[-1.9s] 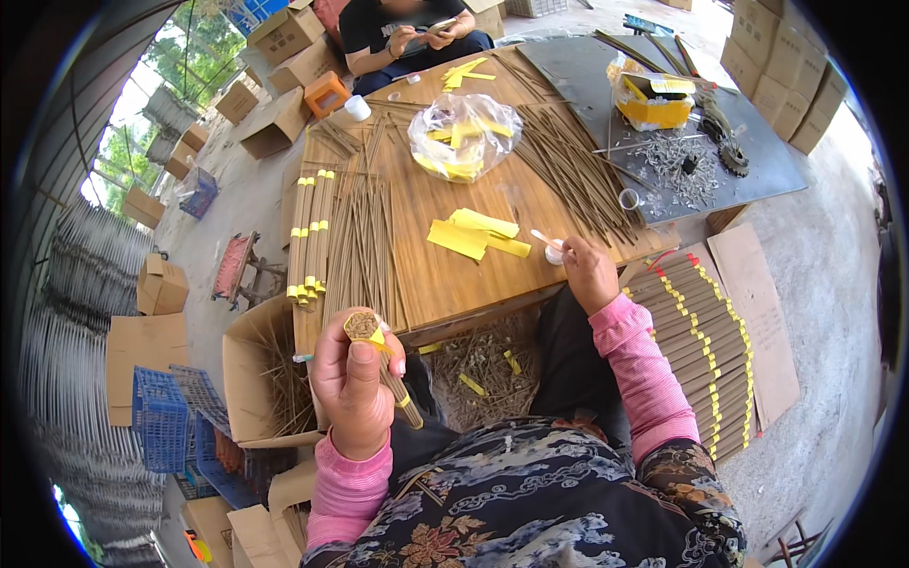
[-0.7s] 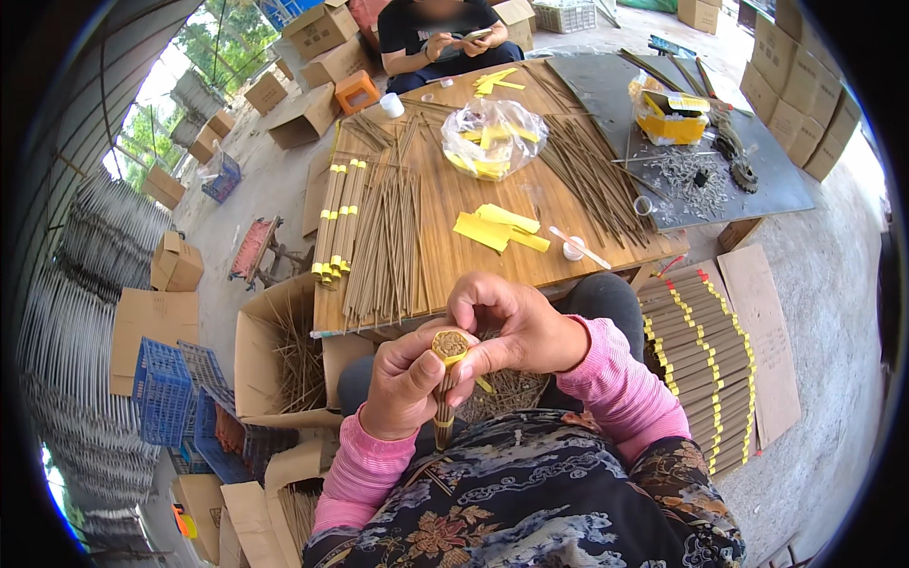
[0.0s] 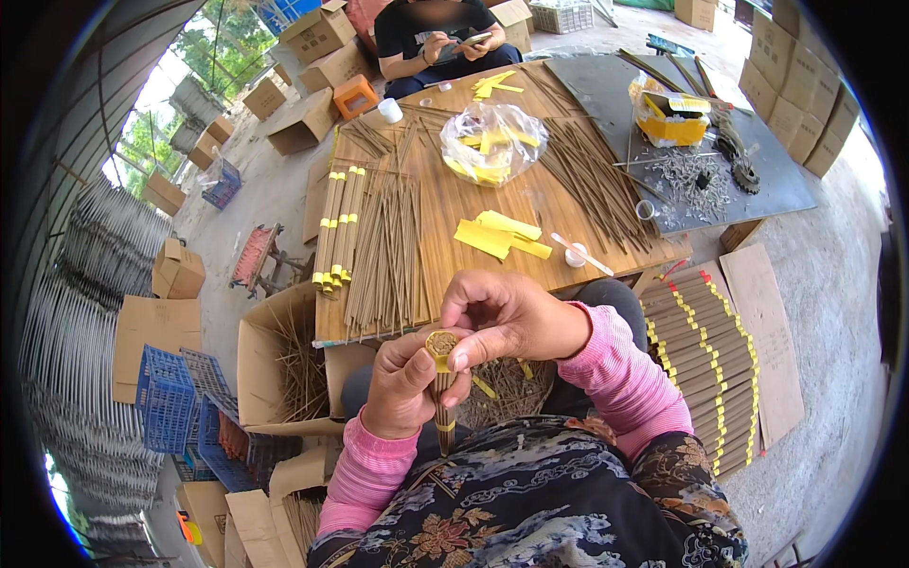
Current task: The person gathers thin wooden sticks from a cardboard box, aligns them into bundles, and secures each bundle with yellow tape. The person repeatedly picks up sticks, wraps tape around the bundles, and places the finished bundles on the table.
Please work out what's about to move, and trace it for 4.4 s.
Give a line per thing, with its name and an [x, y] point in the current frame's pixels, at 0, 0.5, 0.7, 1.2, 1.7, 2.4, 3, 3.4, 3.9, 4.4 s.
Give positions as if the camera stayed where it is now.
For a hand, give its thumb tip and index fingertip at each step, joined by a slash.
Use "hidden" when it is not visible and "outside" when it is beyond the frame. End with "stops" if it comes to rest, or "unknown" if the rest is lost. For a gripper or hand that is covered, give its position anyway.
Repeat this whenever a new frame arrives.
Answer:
stick bundle with yellow bands: [443, 393] [436, 395] [434, 397] [394, 349] [414, 339] [724, 417] [710, 408] [709, 412] hidden hidden
left hand: [414, 360]/[467, 335] [403, 357]/[459, 330] [403, 360]/[457, 333] [285, 284]/[334, 256] [263, 265]/[350, 163] [460, 257]/[455, 241] [462, 261]/[455, 248] [432, 267]/[427, 255] [284, 367]/[284, 365] [291, 440]/[291, 437]
right hand: [459, 367]/[452, 334] [460, 364]/[449, 334] [452, 371]/[438, 336] [424, 395]/[405, 361] [456, 400]/[441, 383] [725, 405]/[716, 412] [711, 392]/[715, 403] [708, 394]/[715, 404] [720, 344]/[715, 352] [637, 257]/[633, 275]

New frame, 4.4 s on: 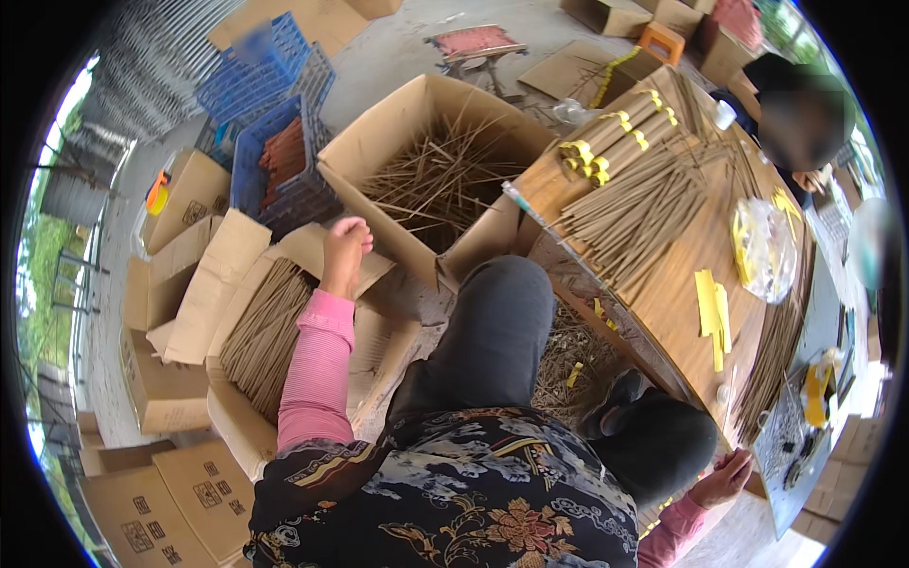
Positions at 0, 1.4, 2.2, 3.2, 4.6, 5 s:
bunch of thin wooden sticks: hidden [294, 354] [302, 347] [202, 305] [572, 182] [542, 220]
left hand: [364, 225]/[366, 221] [306, 355]/[300, 346] [304, 354]/[302, 345] [166, 278]/[170, 279] [582, 146]/[577, 140] [564, 197]/[559, 191]
right hand: [748, 454]/[732, 456] [689, 388]/[679, 402] [685, 386]/[676, 404] [682, 401]/[672, 408] [698, 281]/[697, 268] [614, 263]/[623, 258]

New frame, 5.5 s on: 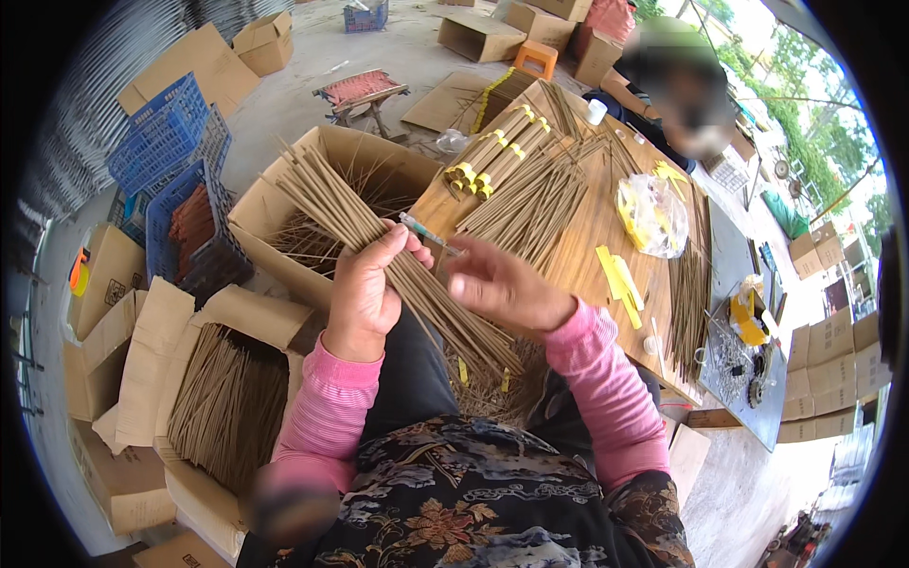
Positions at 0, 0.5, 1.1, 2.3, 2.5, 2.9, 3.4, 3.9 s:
bunch of thin wooden sticks: [398, 264] [423, 274] [442, 276] [463, 289] [467, 288] [487, 277] [463, 278] [468, 285]
single thin wooden stick: hidden hidden hidden hidden [428, 276] [290, 165] hidden hidden
left hand: [398, 231]/[398, 229] [419, 224]/[421, 224] [380, 216]/[402, 208] [431, 247]/[422, 252] [406, 227]/[400, 235] [192, 177]/[193, 172] [443, 248]/[448, 236] [441, 264]/[450, 237]
right hand: [456, 285]/[447, 249] [451, 373]/[449, 361] [480, 364]/[464, 359] [496, 374]/[466, 359] [498, 378]/[470, 360] [508, 360]/[486, 343] [481, 363]/[467, 346] [501, 357]/[470, 351]

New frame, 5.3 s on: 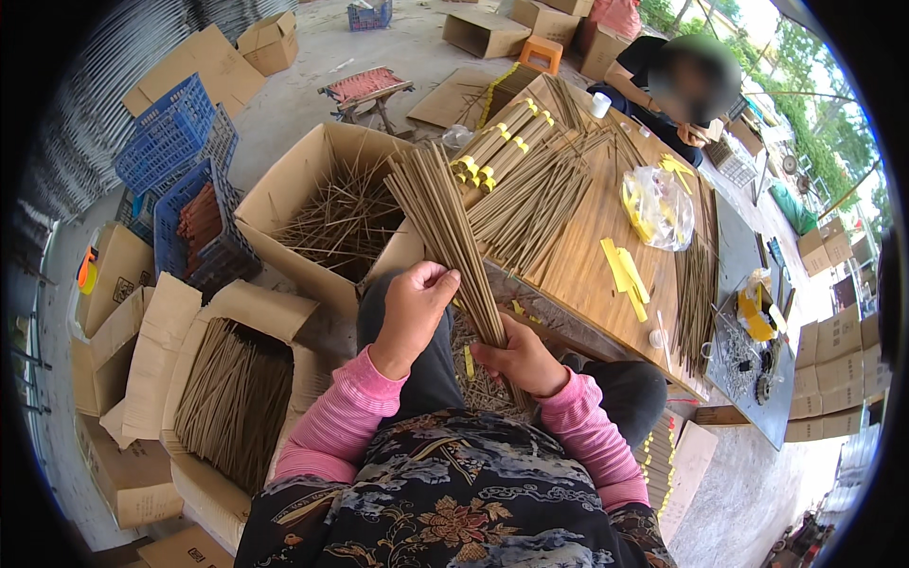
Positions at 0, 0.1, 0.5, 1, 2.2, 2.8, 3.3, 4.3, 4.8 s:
bunch of thin wooden sticks: [462, 273] [462, 273] [461, 274] [467, 275] [449, 288] [429, 285] [407, 295] [504, 214] [594, 170]
single thin wooden stick: hidden hidden [447, 281] [392, 233] hidden hidden hidden hidden hidden
single thin wooden stick: hidden hidden hidden hidden hidden [463, 286] [379, 166] hidden hidden
left hand: [455, 273]/[453, 286] [450, 269]/[451, 283] [452, 273]/[449, 287] [348, 186]/[348, 199] [454, 259]/[460, 256] [434, 257]/[439, 256] [413, 273]/[418, 270] [514, 195]/[515, 191] [612, 175]/[609, 168]
right hand: [472, 348]/[477, 339] [473, 348]/[477, 341] [471, 351]/[475, 340] [482, 352]/[474, 334] [490, 340]/[474, 341] [495, 328]/[496, 332] [452, 141]/[430, 148] [616, 258]/[604, 258] [618, 276]/[608, 286]

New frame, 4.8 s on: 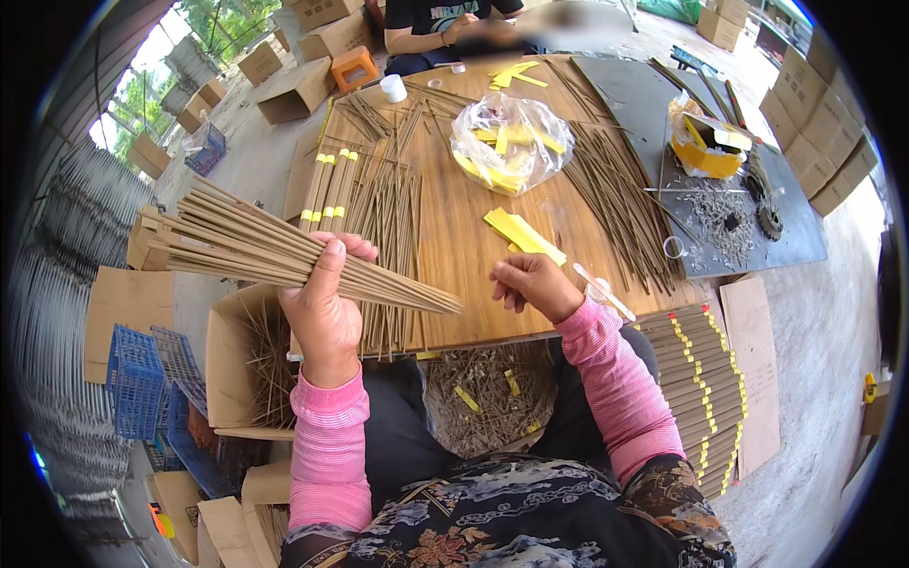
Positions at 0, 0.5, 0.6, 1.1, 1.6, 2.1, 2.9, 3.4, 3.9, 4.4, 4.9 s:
bunch of thin wooden sticks: [313, 266] [412, 232] [413, 230] [394, 229] [359, 232] [374, 270] [376, 295] [376, 294] [366, 279] [387, 276] [393, 252]
single thin wooden stick: hidden hidden hidden hidden hidden hidden hidden hidden [353, 287] [311, 296] [184, 338]
left hand: [337, 245]/[332, 238] [455, 233]/[437, 206] [456, 231]/[441, 204] [430, 219]/[431, 218] [375, 211]/[372, 203] [334, 251]/[360, 229] [364, 288]/[366, 244] [363, 288]/[366, 242] [325, 261]/[312, 249] [224, 302]/[230, 304] [234, 341]/[229, 337]
right hand: [495, 273]/[496, 288] [460, 297]/[458, 239] [457, 300]/[454, 242] [448, 304]/[451, 243] [446, 304]/[440, 263] [439, 357]/[443, 350] [431, 345]/[417, 353] [432, 345]/[422, 352] [432, 356]/[429, 349] [445, 348]/[440, 337] [442, 322]/[432, 316]

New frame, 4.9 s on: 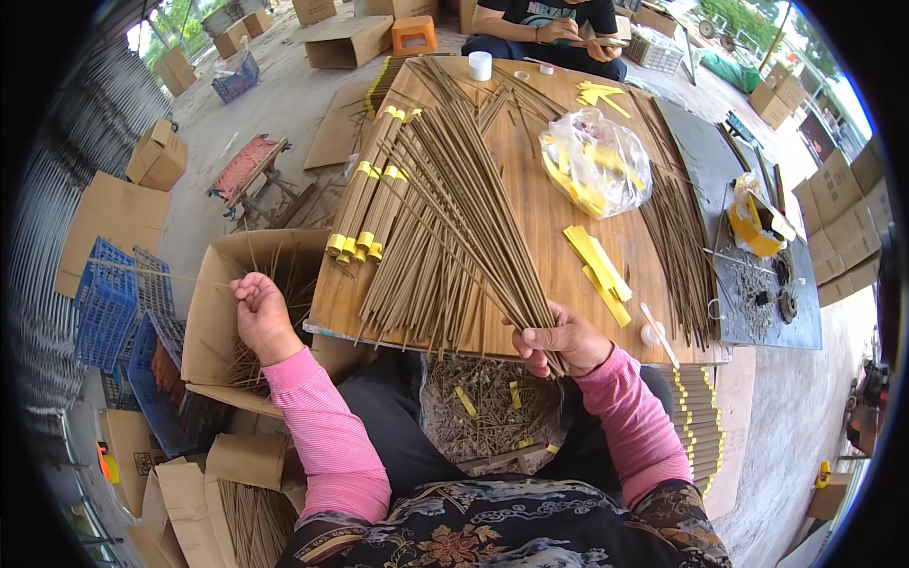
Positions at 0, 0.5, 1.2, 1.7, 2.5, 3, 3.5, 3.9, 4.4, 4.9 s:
bunch of thin wooden sticks: [486, 241] [460, 253] [464, 259] [471, 237] [472, 242] [478, 234] [457, 246] [463, 261] stops
single thin wooden stick: hidden hidden hidden hidden [441, 272] [231, 294] hidden hidden hidden hidden
left hand: [237, 292]/[233, 287] [459, 251]/[465, 233] [453, 256]/[458, 242] [460, 253]/[449, 233] [441, 249]/[429, 247] [219, 296]/[226, 289] [475, 263]/[483, 244] [469, 279]/[484, 243] [466, 266]/[468, 241] [466, 264]/[466, 241]
right hand: [528, 334]/[509, 323] [509, 355]/[506, 350] [518, 334]/[506, 347] [516, 331]/[517, 338] [509, 342]/[509, 338] [516, 335]/[515, 329] [506, 353]/[503, 348] [517, 331]/[496, 341] [519, 332]/[490, 336] [519, 332]/[494, 323]

